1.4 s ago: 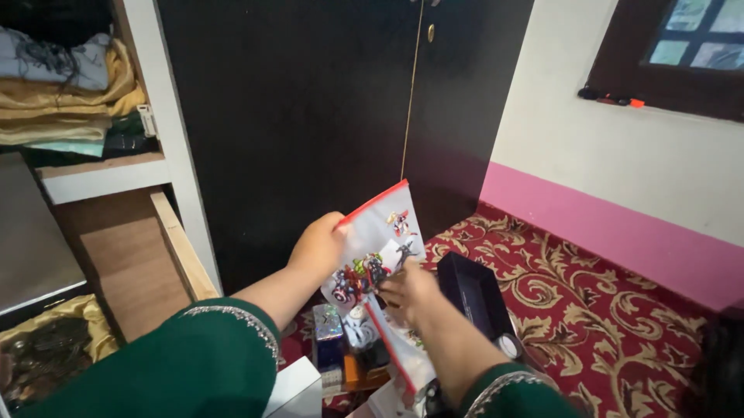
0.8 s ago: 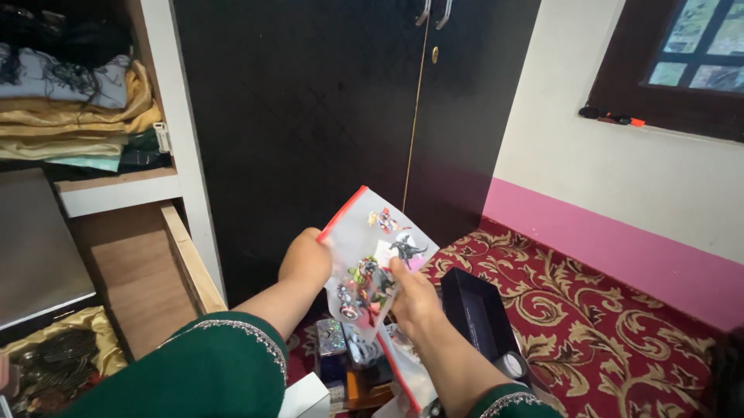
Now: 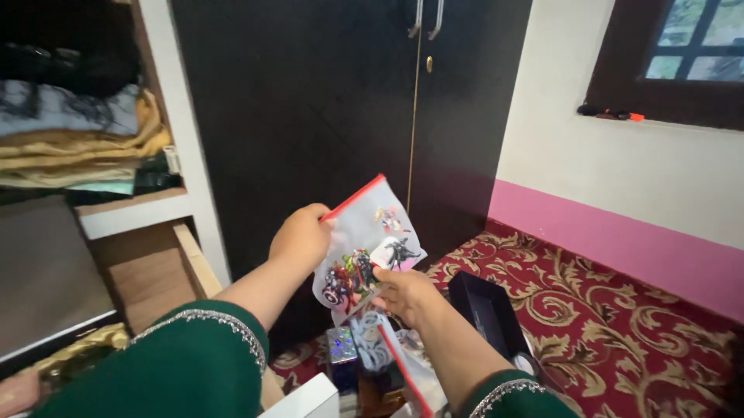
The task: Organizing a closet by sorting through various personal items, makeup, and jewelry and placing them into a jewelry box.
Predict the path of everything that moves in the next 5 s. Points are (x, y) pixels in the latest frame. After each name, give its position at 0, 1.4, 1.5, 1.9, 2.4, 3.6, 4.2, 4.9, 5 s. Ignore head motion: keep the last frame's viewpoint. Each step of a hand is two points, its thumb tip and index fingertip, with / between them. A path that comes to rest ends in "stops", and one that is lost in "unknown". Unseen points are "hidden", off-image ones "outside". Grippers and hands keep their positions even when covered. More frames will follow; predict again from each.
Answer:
superhero-print zip pouch with red zipper: (366, 252) outside outside outside outside outside outside outside outside
left hand: (325, 221)/(335, 220) outside outside outside outside outside outside outside outside
right hand: (370, 270)/(393, 270) outside outside outside outside outside outside outside outside

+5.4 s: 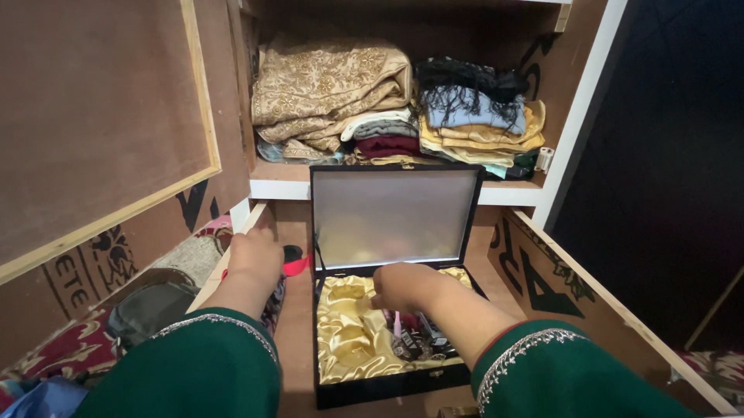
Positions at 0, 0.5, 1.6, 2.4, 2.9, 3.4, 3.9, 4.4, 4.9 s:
superhero-print zip pouch with red zipper: (274, 301) (254, 260) hidden hidden hidden hidden hidden hidden hidden
superhero-print zip pouch with red zipper and cream card inside: hidden hidden hidden outside outside outside (719, 409) (688, 387) (671, 375)
left hand: (270, 253)/(271, 254) (314, 250)/(314, 261) (562, 275)/(559, 273) (628, 344)/(621, 335) (630, 378)/(625, 365) (632, 375)/(626, 364) (623, 357)/(617, 349) (678, 350)/(667, 350) (668, 348)/(660, 349)
right hand: (369, 305)/(382, 298) (371, 272)/(380, 267) (643, 298)/(645, 299) (700, 389)/(703, 392) outside outside (731, 389)/(738, 380) (686, 352)/(687, 355) (670, 332)/(669, 338)

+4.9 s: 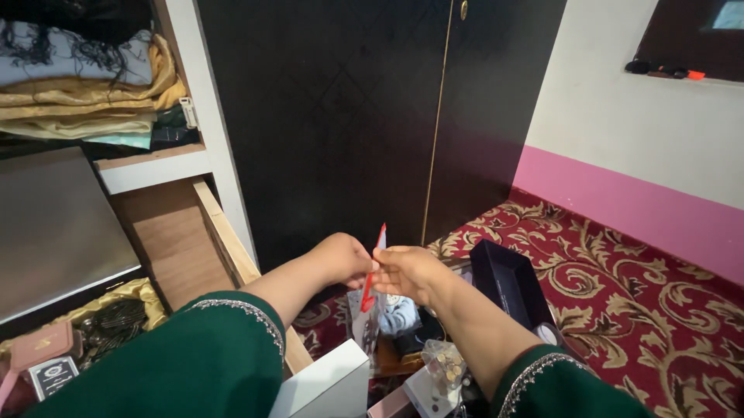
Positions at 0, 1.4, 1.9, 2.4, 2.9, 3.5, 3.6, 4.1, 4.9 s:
superhero-print zip pouch with red zipper and cream card inside: (372, 296) (385, 328) (374, 306) (363, 287) (402, 267) (411, 270) (409, 272) (405, 287) (398, 269)
left hand: (376, 268)/(374, 270) (410, 314)/(417, 297) (381, 251)/(379, 242) (371, 237)/(367, 237) (370, 262)/(368, 263) (390, 265)/(390, 268) (394, 261)/(393, 265) (397, 271)/(393, 270) (381, 255)/(382, 251)
right hand: (373, 254)/(375, 259) (380, 256)/(378, 259) (382, 236)/(374, 244) (375, 239)/(374, 236) (424, 199)/(422, 198) (439, 201)/(434, 201) (438, 203)/(433, 203) (425, 208)/(419, 210) (433, 194)/(427, 195)

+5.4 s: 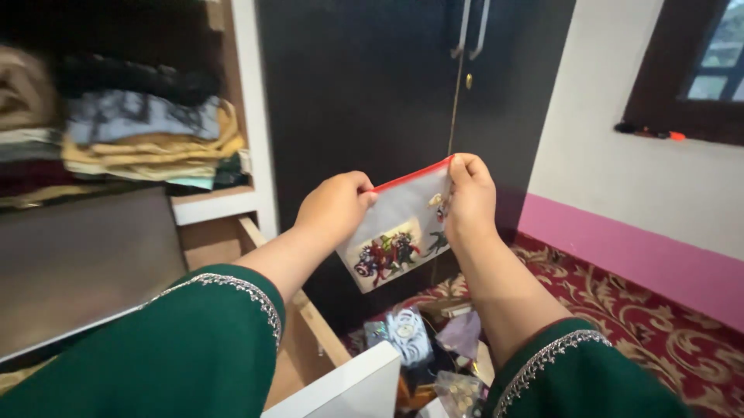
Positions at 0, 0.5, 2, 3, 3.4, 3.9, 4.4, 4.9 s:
superhero-print zip pouch with red zipper and cream card inside: (395, 230) (251, 214) outside outside outside hidden hidden hidden
left hand: (373, 197)/(372, 198) (208, 138)/(211, 158) outside outside outside (188, 291)/(189, 300) (336, 277)/(334, 289) (345, 325)/(345, 322)
right hand: (453, 162)/(448, 162) (312, 156)/(318, 145) (15, 361)/(48, 339) outside/(30, 352) outside/(36, 337) (209, 306)/(225, 298) (369, 287)/(373, 284) (404, 344)/(411, 338)

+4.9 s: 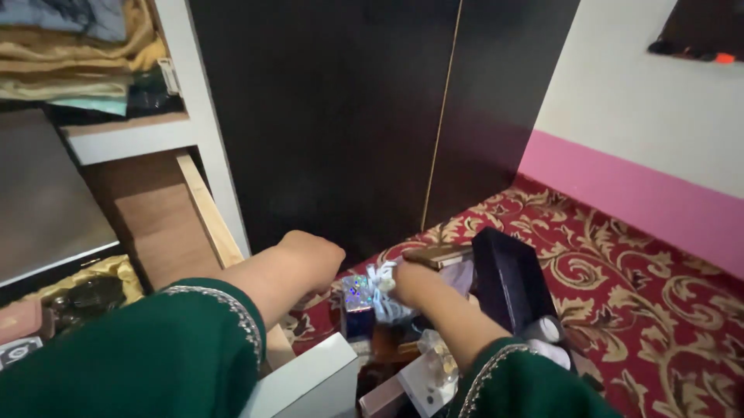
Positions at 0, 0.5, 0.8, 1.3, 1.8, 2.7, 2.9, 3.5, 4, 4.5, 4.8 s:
clear packet of pale blue hair ties: (388, 290) (389, 293) (388, 296) (389, 287) (395, 265) (366, 243) (367, 244) (370, 238) (369, 237) (355, 224) (352, 211)
left hand: (320, 275)/(321, 272) (327, 307)/(332, 286) (327, 313)/(329, 292) (329, 310)/(326, 292) (337, 280)/(331, 264) (357, 289)/(366, 205) (357, 290)/(365, 205) (360, 284)/(373, 194) (365, 284)/(375, 187) (350, 269)/(359, 178) (344, 259)/(345, 172)
right hand: (389, 291)/(397, 285) (414, 306)/(419, 310) (407, 316)/(422, 313) (400, 296)/(418, 305) (418, 252)/(422, 255) (388, 218)/(378, 230) (390, 222)/(381, 233) (399, 222)/(387, 227) (395, 222)/(369, 224) (360, 205)/(357, 207) (355, 199)/(367, 198)

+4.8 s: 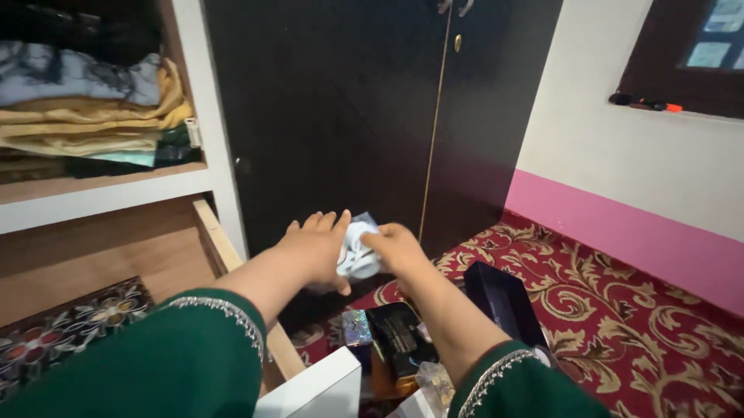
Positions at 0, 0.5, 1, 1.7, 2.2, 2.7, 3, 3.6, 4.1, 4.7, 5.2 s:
clear packet of pale blue hair ties: (355, 250) (307, 183) (138, 246) (130, 295) (171, 232) (182, 185) (178, 159) (122, 178) (61, 306) outside outside
black floral jewelry box with gold lining: (72, 325) (72, 325) (72, 325) outside outside outside (4, 391) (90, 353) (74, 365) stops
left hand: (347, 294)/(347, 214) (197, 257)/(194, 235) (45, 379)/(68, 343) outside/(90, 380) outside/(81, 381) (12, 315)/(16, 291) (39, 261)/(40, 235) (46, 248)/(57, 217) (10, 321)/(17, 282) outside outside
right hand: (355, 238)/(366, 236) (327, 169)/(339, 156) (127, 214)/(154, 185) (147, 251)/(162, 234) (204, 207)/(222, 194) (224, 184)/(239, 179) (211, 168)/(233, 159) (150, 178)/(171, 165) (100, 276)/(116, 268) outside outside

